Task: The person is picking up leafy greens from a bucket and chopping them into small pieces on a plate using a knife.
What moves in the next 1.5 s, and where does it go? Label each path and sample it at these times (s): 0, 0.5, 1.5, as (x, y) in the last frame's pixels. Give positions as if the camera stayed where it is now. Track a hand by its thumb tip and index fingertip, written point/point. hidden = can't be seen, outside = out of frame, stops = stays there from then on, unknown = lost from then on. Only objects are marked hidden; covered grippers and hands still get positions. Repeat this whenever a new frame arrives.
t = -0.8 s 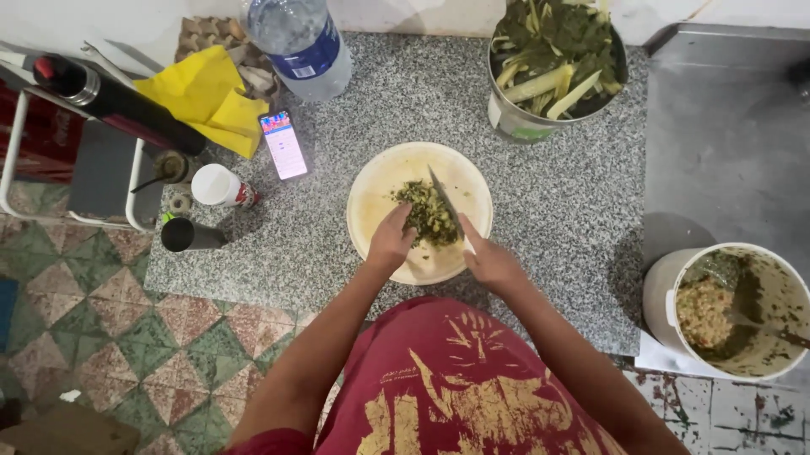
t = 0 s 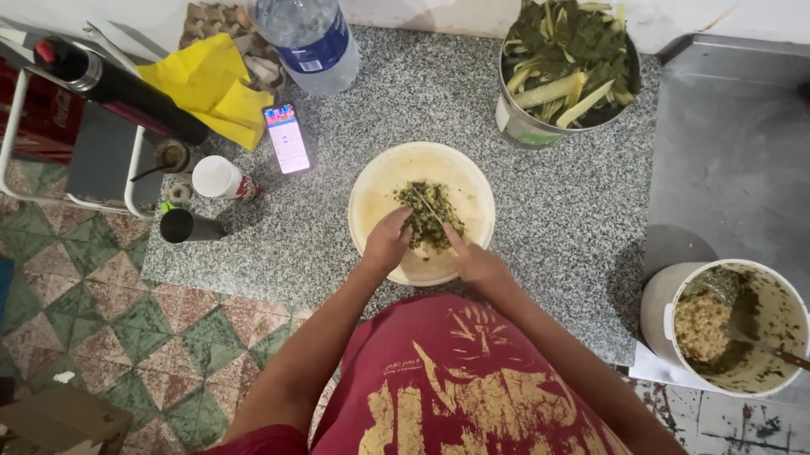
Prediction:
left hand: (409, 228)/(411, 208) (407, 229)/(410, 210) (461, 240)/(479, 222)
right hand: (453, 260)/(441, 224) (459, 261)/(446, 224) (482, 264)/(491, 251)

